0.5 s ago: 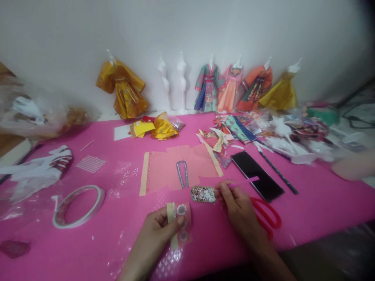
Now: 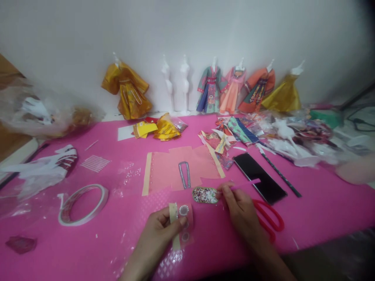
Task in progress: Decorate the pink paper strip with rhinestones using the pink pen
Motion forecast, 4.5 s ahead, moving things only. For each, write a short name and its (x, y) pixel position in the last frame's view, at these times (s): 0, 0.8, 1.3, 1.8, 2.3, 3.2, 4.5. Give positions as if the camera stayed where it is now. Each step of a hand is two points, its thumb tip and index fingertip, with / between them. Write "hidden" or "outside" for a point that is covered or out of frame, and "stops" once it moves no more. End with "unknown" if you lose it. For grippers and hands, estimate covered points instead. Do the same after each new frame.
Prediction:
pink decorated paper strip with cream edge: (183, 223) (181, 222) (182, 222) (182, 222) (185, 228) (207, 265) (211, 264)
pink rhinestone pen: (241, 186) (241, 209) (221, 223) (217, 224) (226, 246) stops
left hand: (190, 215)/(190, 224) (190, 220)/(191, 216) (188, 218)/(190, 213) (187, 218)/(188, 212) (189, 226)/(192, 214) (203, 256)/(211, 245) (215, 263)/(214, 246)
right hand: (223, 185)/(218, 196) (225, 200)/(218, 198) (226, 209)/(208, 203) (221, 208)/(203, 202) (221, 210)/(220, 216) (210, 259)/(217, 272) (210, 262)/(224, 280)

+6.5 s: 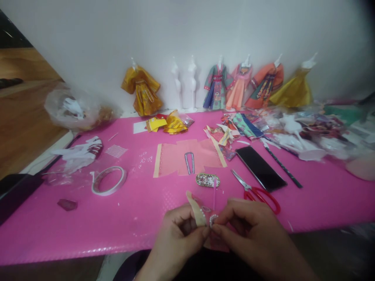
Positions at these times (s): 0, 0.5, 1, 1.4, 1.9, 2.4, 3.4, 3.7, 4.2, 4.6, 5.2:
left hand: (216, 230)/(215, 231) (220, 228)/(219, 231) (218, 231)/(211, 228) (214, 228)/(208, 230) (216, 230)/(213, 232) (216, 230)/(213, 234) (214, 221)/(209, 225) (213, 221)/(209, 228) (211, 225)/(210, 229) (215, 232)/(213, 231) (216, 230)/(208, 235)
right hand: (213, 226)/(215, 235) (216, 228)/(215, 235) (217, 224)/(216, 231) (215, 223)/(215, 230) (213, 225)/(215, 232) (216, 226)/(216, 232) (219, 222)/(212, 231) (221, 221)/(214, 231) (223, 223)/(217, 234) (221, 226)/(226, 239) (221, 223)/(225, 234)

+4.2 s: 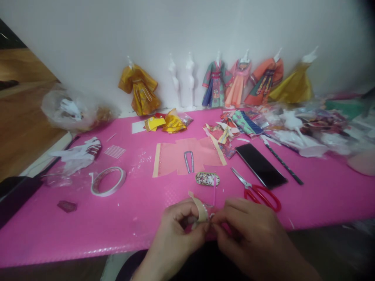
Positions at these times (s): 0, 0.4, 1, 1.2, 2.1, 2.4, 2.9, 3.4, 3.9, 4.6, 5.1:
pink decorated paper strip with cream edge: (207, 216) (208, 220) (212, 225) (212, 227) (195, 210) (199, 209) (206, 215) (199, 211) (182, 186) (187, 190) (188, 191)
pink rhinestone pen: (214, 197) (214, 197) (214, 197) (214, 197) (214, 197) (214, 197) (214, 197) (214, 197) (214, 197) (213, 178) (201, 169)
left hand: (210, 225)/(209, 229) (214, 231)/(213, 231) (215, 230)/(208, 235) (216, 229)/(205, 234) (194, 205)/(193, 206) (200, 208)/(200, 209) (208, 219)/(206, 211) (192, 200)/(192, 204) (177, 179)/(176, 181) (183, 185)/(183, 189) (184, 185)/(185, 190)
right hand: (222, 223)/(217, 233) (220, 226)/(226, 239) (220, 222)/(225, 233) (225, 215)/(230, 226) (245, 214)/(236, 216) (227, 207)/(219, 217) (215, 212)/(217, 222) (228, 203)/(223, 205) (237, 191)/(234, 195) (219, 192)/(216, 193) (214, 193)/(217, 182)

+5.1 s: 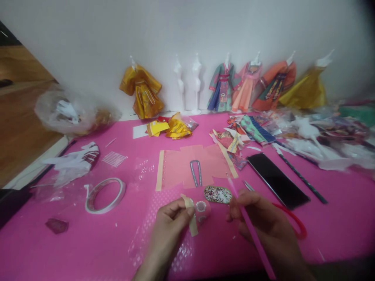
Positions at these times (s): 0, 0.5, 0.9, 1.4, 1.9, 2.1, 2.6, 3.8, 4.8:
pink decorated paper strip with cream edge: (199, 212) (199, 212) (199, 213) (199, 212) (199, 212) (199, 212) (199, 211) (200, 220) (221, 254)
pink rhinestone pen: (250, 226) (248, 206) (243, 215) (234, 208) (248, 207) (249, 222) (242, 232) (257, 235) hidden
left hand: (195, 205)/(195, 210) (194, 208)/(196, 211) (195, 209)/(196, 209) (195, 208)/(196, 212) (194, 207)/(195, 212) (196, 208)/(196, 212) (197, 208)/(196, 217) (198, 213)/(197, 212) (222, 254)/(226, 240)
right hand: (237, 225)/(240, 209) (241, 204)/(238, 209) (227, 216)/(226, 214) (238, 201)/(236, 204) (233, 207)/(234, 206) (223, 219)/(225, 217) (218, 223)/(216, 221) (226, 212)/(224, 208) (236, 243)/(246, 240)

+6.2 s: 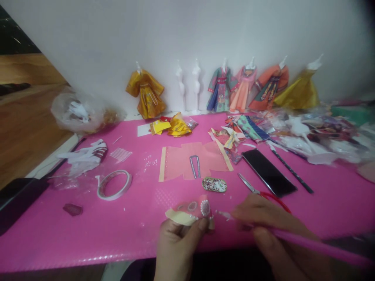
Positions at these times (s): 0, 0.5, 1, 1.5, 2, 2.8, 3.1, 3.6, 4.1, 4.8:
pink rhinestone pen: (290, 238) (269, 247) (269, 245) (269, 244) (271, 243) (271, 244) (270, 245) (268, 245) (266, 245) (262, 246)
left hand: (209, 217)/(209, 222) (205, 215)/(206, 219) (205, 213)/(206, 218) (207, 214)/(208, 216) (209, 213)/(210, 218) (209, 212)/(211, 219) (209, 213)/(211, 221) (209, 211)/(212, 221) (210, 211)/(208, 211) (213, 213)/(208, 208)
right hand: (254, 229)/(241, 214) (236, 233)/(222, 224) (236, 231)/(224, 222) (235, 228)/(223, 220) (237, 228)/(224, 222) (237, 230)/(222, 225) (237, 230)/(222, 224) (234, 234)/(220, 225) (232, 234)/(219, 226) (230, 230)/(216, 226)

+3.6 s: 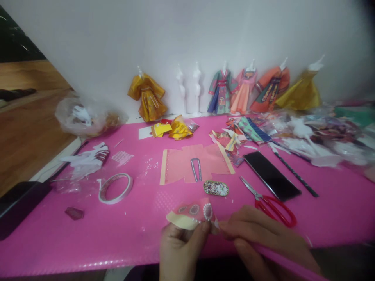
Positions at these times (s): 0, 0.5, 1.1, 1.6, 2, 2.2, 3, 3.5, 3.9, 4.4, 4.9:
pink decorated paper strip with cream edge: (199, 213) (199, 213) (199, 212) (201, 215) (210, 221) (210, 223) (209, 224) (210, 223) (212, 223) stops
pink rhinestone pen: (272, 254) (269, 255) (266, 256) (279, 238) (256, 224) (255, 226) (251, 222) (251, 221) (251, 215) (253, 214) (257, 218)
left hand: (211, 217)/(213, 227) (211, 216)/(210, 216) (215, 219)/(210, 214) (209, 216)/(209, 219) (208, 220)/(213, 213) (209, 217)/(213, 217) (209, 211)/(216, 226) (208, 211)/(215, 226) (211, 214)/(221, 227) (202, 211)/(217, 238) (207, 216)/(221, 220)
right hand: (237, 241)/(222, 233) (234, 241)/(221, 234) (232, 237)/(217, 234) (247, 222)/(236, 207) (214, 218)/(226, 217) (213, 221)/(225, 220) (212, 225)/(226, 221) (212, 224)/(226, 220) (217, 218)/(228, 219) (217, 220)/(229, 217) (219, 217)/(230, 216)

